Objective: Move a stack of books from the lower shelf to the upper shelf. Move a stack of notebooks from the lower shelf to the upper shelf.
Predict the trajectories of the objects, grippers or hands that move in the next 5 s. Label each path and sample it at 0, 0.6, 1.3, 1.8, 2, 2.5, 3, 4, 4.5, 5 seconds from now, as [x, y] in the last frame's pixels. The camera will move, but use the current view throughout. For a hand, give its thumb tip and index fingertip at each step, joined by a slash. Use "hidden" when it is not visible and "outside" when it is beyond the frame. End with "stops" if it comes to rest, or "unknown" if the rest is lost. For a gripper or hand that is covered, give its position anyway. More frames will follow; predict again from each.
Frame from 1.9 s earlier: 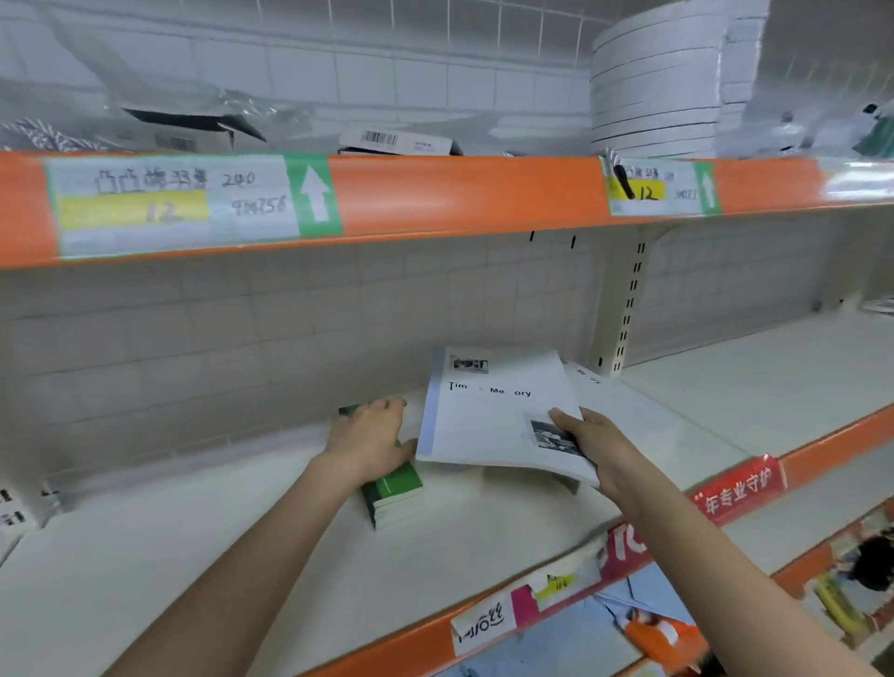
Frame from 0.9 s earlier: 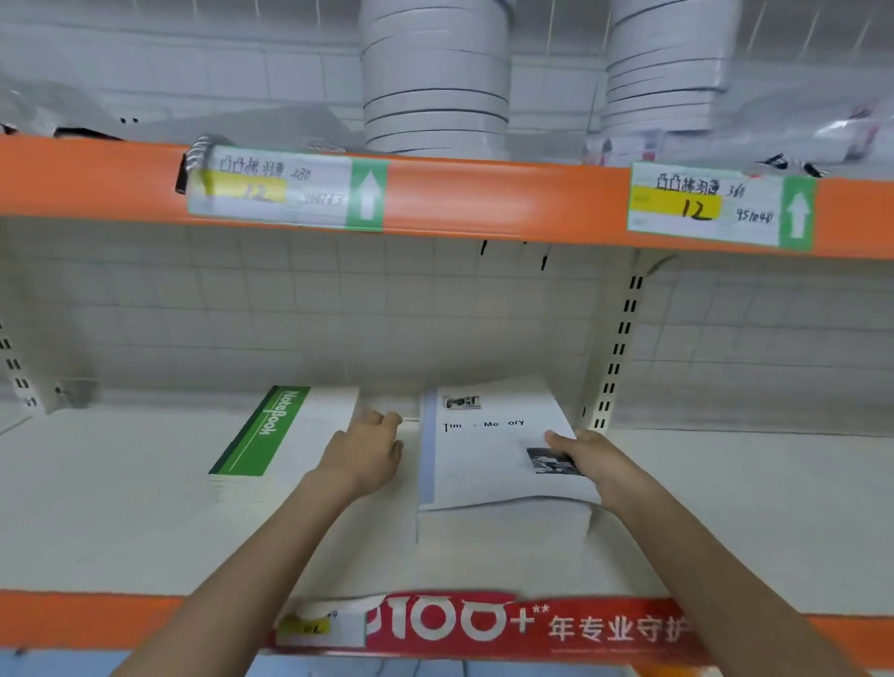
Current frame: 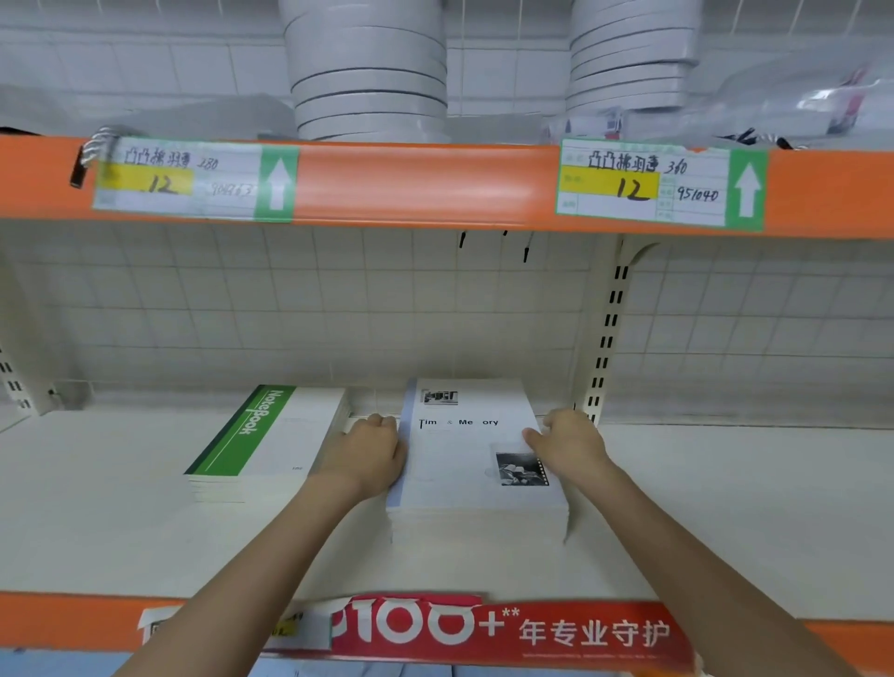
left hand: [401, 436]/[390, 434] [443, 446]/[432, 417] [255, 462]/[236, 408] outside outside outside outside outside outside outside
right hand: [529, 427]/[543, 444] [469, 444]/[479, 418] [263, 455]/[285, 408] outside outside outside outside outside outside outside

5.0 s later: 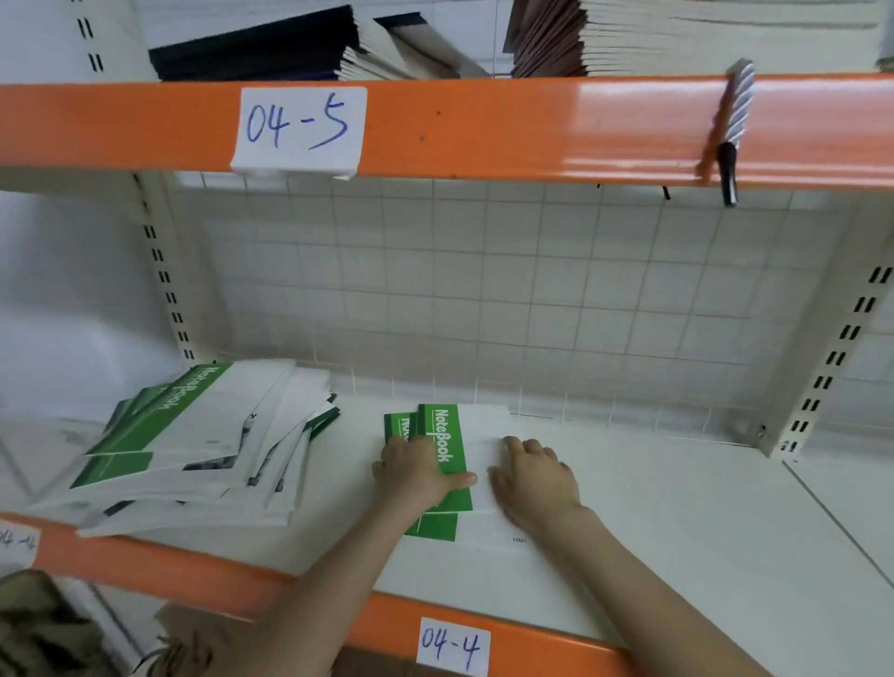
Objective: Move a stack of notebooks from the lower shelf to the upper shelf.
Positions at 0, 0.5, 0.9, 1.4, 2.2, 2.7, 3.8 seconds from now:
bunch of green and white notebooks: [465, 456] [477, 432] [518, 421] [506, 438] [502, 436] [483, 438] [486, 431]
left hand: [477, 475]/[430, 463] [441, 432]/[431, 418] [455, 446]/[444, 428] [432, 472]/[412, 434] [428, 459]/[406, 453] [423, 411]/[437, 392] [414, 410]/[433, 407]
right hand: [492, 463]/[508, 444] [515, 444]/[522, 427] [555, 428]/[543, 421] [543, 436]/[532, 431] [542, 431]/[532, 424] [521, 436]/[513, 430] [531, 432]/[525, 416]

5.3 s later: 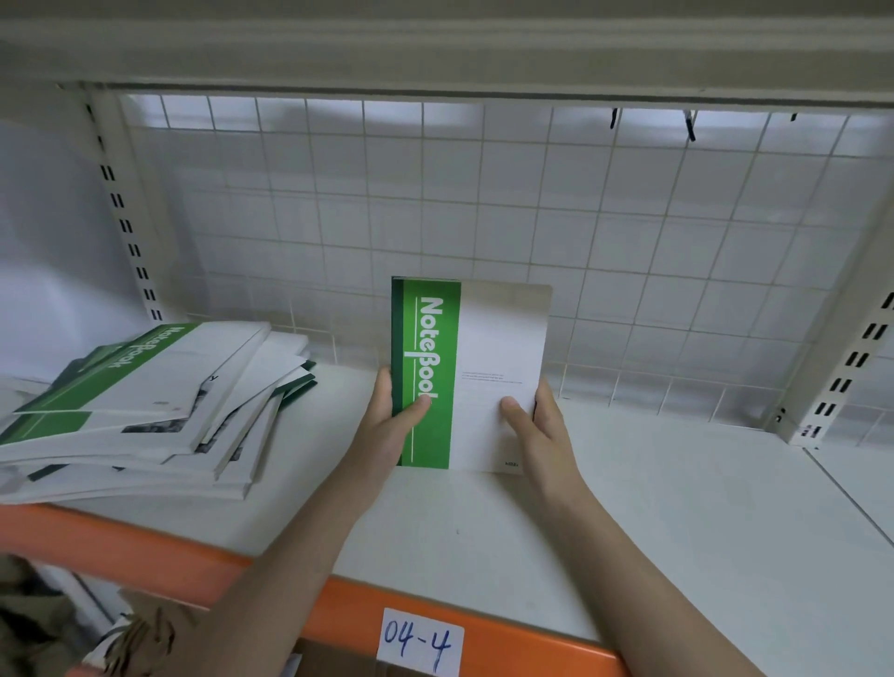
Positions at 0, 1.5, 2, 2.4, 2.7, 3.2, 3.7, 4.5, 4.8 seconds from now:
bunch of green and white notebooks: [467, 377] [529, 442] [736, 490] outside outside outside outside outside outside
left hand: [426, 396]/[425, 358] [484, 436]/[480, 402] [678, 467]/[665, 428] outside/[893, 491] outside outside outside outside outside
right hand: [501, 399]/[499, 370] [584, 460]/[584, 433] [814, 515]/[813, 482] outside outside outside outside outside outside

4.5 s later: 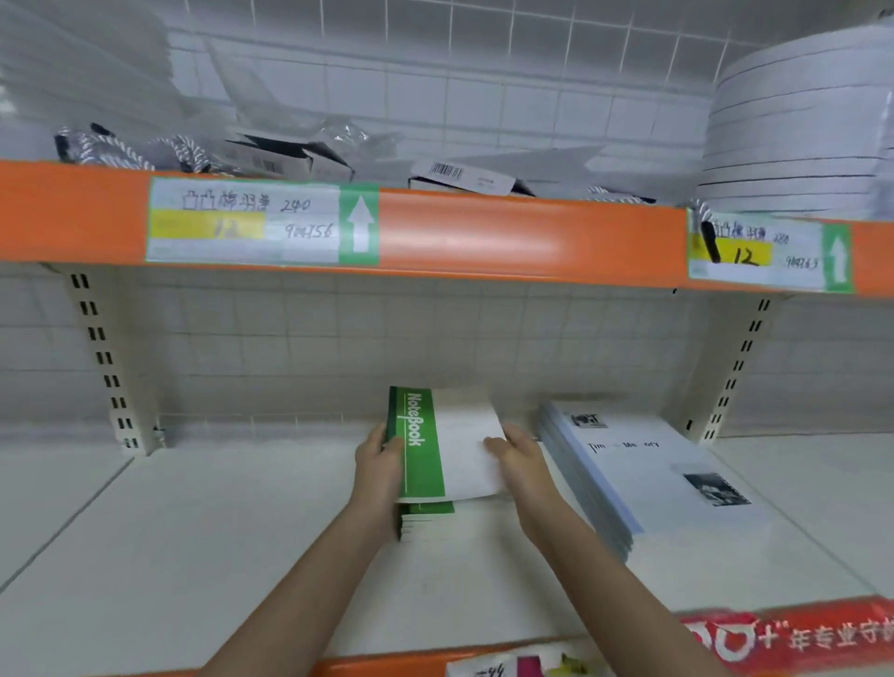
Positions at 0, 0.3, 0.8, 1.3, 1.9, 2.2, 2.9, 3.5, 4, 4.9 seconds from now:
left hand: [401, 444]/[416, 429] [409, 446]/[431, 437] [405, 463]/[426, 441] [401, 462]/[410, 444] [416, 462]/[398, 459] [400, 485]/[367, 453] [94, 580]/[56, 526] outside outside outside
right hand: [489, 442]/[478, 431] [483, 452]/[483, 438] [481, 470]/[489, 444] [477, 469]/[492, 445] [478, 464]/[495, 433] [440, 482]/[452, 435] [153, 562]/[176, 487] outside outside outside

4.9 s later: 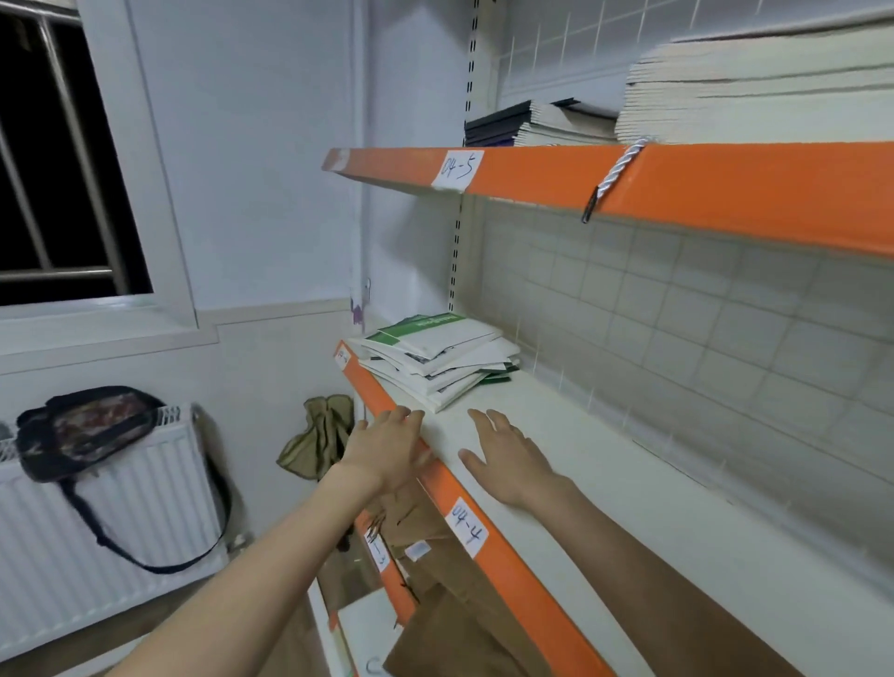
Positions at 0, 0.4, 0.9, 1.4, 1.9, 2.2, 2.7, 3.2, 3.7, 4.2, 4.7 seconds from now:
bunch of green and white notebooks: [436, 332] [436, 332] [436, 332] [440, 329] [442, 314] [456, 312] [459, 317] [446, 315] [442, 293] [442, 318] [492, 342]
left hand: [437, 445]/[422, 407] [386, 364]/[388, 338] [389, 334]/[393, 325] [423, 327]/[405, 328] [419, 302]/[413, 296] [415, 287]/[424, 298] [407, 330]/[399, 322] [427, 295]/[430, 293] [415, 293]/[422, 285] [416, 309]/[424, 295] [467, 325]/[471, 318]
right hand: [461, 446]/[472, 404] [411, 362]/[431, 339] [411, 343]/[432, 327] [433, 336]/[451, 322] [449, 323]/[476, 318] [468, 317]/[471, 318] [470, 317]/[473, 315] [460, 320]/[462, 327] [446, 312]/[451, 302] [451, 326]/[458, 313] [495, 352]/[516, 341]

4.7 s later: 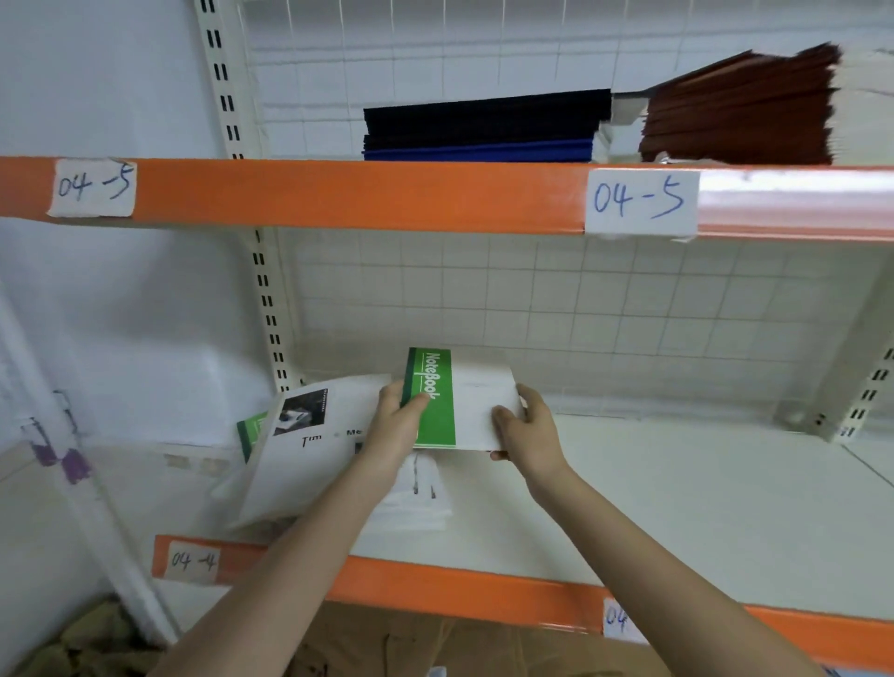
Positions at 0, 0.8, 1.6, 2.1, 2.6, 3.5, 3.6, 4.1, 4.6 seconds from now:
bunch of green and white notebooks: [460, 399] [836, 482] outside outside outside outside outside outside outside
left hand: [424, 395]/[419, 383] [792, 467]/[773, 446] outside outside outside outside outside outside outside
right hand: [500, 410]/[504, 385] outside outside outside outside outside outside outside outside

